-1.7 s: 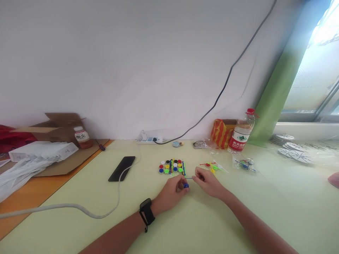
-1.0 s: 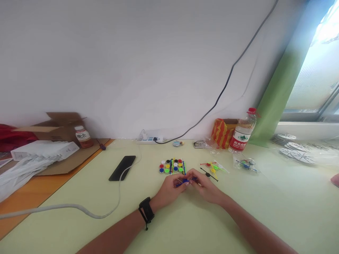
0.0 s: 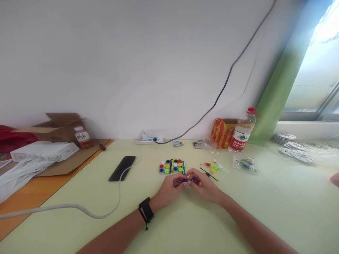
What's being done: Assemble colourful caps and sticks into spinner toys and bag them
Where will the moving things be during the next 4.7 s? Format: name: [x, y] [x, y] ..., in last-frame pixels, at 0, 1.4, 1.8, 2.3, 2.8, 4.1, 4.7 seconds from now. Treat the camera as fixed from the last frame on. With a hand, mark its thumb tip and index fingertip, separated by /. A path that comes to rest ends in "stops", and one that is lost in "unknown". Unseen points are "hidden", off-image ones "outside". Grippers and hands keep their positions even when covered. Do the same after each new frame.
blue spinner toy: [186, 181] [185, 175] [184, 176] [183, 176] [185, 179] [187, 180] [199, 178]
left hand: [190, 184]/[191, 181] [184, 176]/[183, 173] [184, 175]/[182, 173] [182, 174]/[181, 174] [185, 177]/[183, 176] [187, 178]/[185, 178] [185, 175]/[183, 177]
right hand: [188, 182]/[187, 180] [192, 175]/[191, 177] [191, 179]/[189, 161] [190, 182]/[187, 172] [188, 183]/[189, 186] [187, 183]/[191, 189] [199, 172]/[203, 174]

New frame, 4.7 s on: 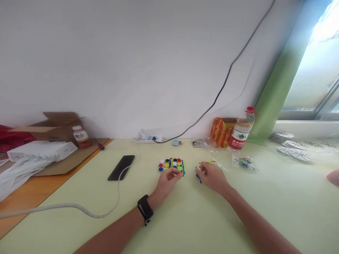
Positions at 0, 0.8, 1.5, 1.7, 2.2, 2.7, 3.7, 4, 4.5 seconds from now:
clear plastic bag: [212, 148] [212, 148] [210, 143] [205, 139] [186, 147] [183, 155] [179, 148] [179, 141] [175, 147]
left hand: [185, 174]/[182, 176] [187, 178]/[184, 180] [200, 170]/[200, 168] [201, 151]/[201, 139] [185, 141]/[181, 147] [179, 141]/[177, 145] [172, 137]/[170, 139] [171, 140]/[170, 139] [170, 146]/[170, 145]
right hand: [198, 170]/[203, 173] [199, 170]/[198, 164] [209, 138]/[208, 135] [210, 134]/[209, 132] [193, 141]/[191, 138] [191, 145]/[191, 143] [192, 152]/[189, 147] [192, 143]/[193, 145] [187, 143]/[186, 139]

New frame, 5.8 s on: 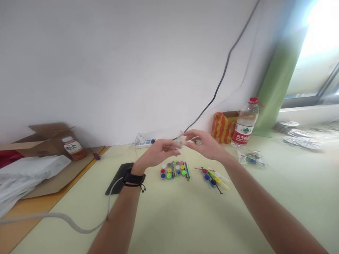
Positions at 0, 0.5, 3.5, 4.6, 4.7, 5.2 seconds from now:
clear plastic bag: [177, 147] [178, 156] [178, 169] [184, 168] [185, 165] [182, 155]
left hand: [181, 151]/[183, 149] [182, 147]/[190, 146] [189, 158]/[192, 165] [188, 176]/[196, 169] [188, 169]/[192, 154] [195, 170]/[191, 135]
right hand: [187, 143]/[184, 139] [186, 151]/[182, 150] [189, 174]/[184, 172] [208, 192]/[177, 164] [200, 182]/[179, 159] [187, 135]/[178, 148]

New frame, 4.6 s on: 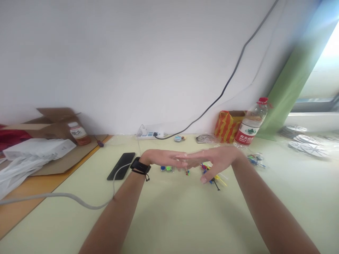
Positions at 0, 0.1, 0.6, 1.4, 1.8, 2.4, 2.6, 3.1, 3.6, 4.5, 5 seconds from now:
red spinner toy: [204, 167] [204, 167] [204, 167] [203, 141] [203, 131] [187, 136] [187, 138] [185, 149] [167, 162] stops
yellow spinner toy: [218, 178] [218, 178] [218, 178] [218, 178] [218, 178] [218, 178] [218, 178] [218, 178] [218, 178] [213, 150] [193, 144]
clear plastic bag: [184, 162] [185, 158] [183, 149] [176, 144] [177, 146] [179, 149] [179, 150] [178, 155] [177, 157] [177, 156] [178, 154]
left hand: [188, 169]/[196, 164] [189, 163]/[193, 149] [195, 164]/[194, 130] [176, 150]/[176, 135] [176, 153]/[180, 139] [184, 159]/[187, 139] [183, 158]/[187, 144] [181, 158]/[189, 143] [181, 160]/[185, 150] [180, 156]/[185, 149] [183, 155]/[190, 147]
right hand: [206, 186]/[178, 157] [199, 176]/[180, 152] [190, 130]/[180, 141] [199, 161]/[197, 163] [209, 128]/[207, 127] [194, 132]/[194, 131] [193, 133]/[194, 133] [192, 140]/[192, 141] [211, 170]/[209, 168] [219, 145]/[216, 144] [200, 140]/[199, 139]

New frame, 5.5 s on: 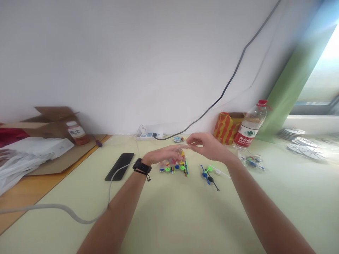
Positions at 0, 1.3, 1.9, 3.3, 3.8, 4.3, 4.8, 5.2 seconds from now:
white spinner toy: [218, 171] [227, 163] [193, 149] hidden hidden hidden hidden hidden
green spinner toy: [210, 169] [210, 169] [210, 169] [210, 166] [209, 138] [182, 149] [185, 152] [186, 153]
clear plastic bag: [177, 157] [178, 155] [178, 157] [180, 157] [180, 156] [180, 156] [183, 152] [186, 154]
right hand: [190, 147]/[189, 147] [231, 162]/[232, 162] [194, 146]/[199, 146] [218, 165]/[215, 164] [218, 135]/[215, 134] [190, 141]/[189, 147] [200, 137]/[197, 141] [211, 154]/[206, 152]

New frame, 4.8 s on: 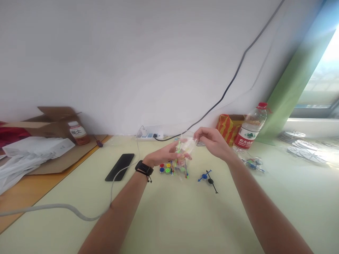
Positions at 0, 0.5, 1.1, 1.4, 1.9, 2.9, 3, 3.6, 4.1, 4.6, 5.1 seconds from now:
blue spinner toy: [204, 176] [204, 176] [206, 177] [211, 171] [209, 146] [192, 168] [192, 170] [195, 176] [194, 171] [189, 167] [190, 178]
black spinner toy: [211, 181] [211, 181] [210, 180] [212, 170] [212, 143] [190, 166] [189, 169] [191, 175] [189, 172] [184, 165] [181, 175]
green spinner toy: [185, 153] [187, 155] [194, 184] [193, 188] [191, 186] [186, 183] [185, 183] [186, 185] [185, 182] [186, 177] [187, 182]
clear plastic bag: [183, 153] [186, 156] [189, 182] [191, 184] [189, 182] [185, 177] [184, 178] [187, 178] [186, 173] [185, 169] [185, 176]
right hand: [200, 139]/[197, 142] [212, 155]/[206, 154] [212, 176]/[210, 176] [215, 169]/[215, 170] [223, 141]/[219, 140] [194, 160]/[191, 159] [193, 162]/[191, 161] [196, 150]/[198, 152] [201, 170]/[201, 159] [198, 181]/[201, 187] [205, 163]/[202, 166]

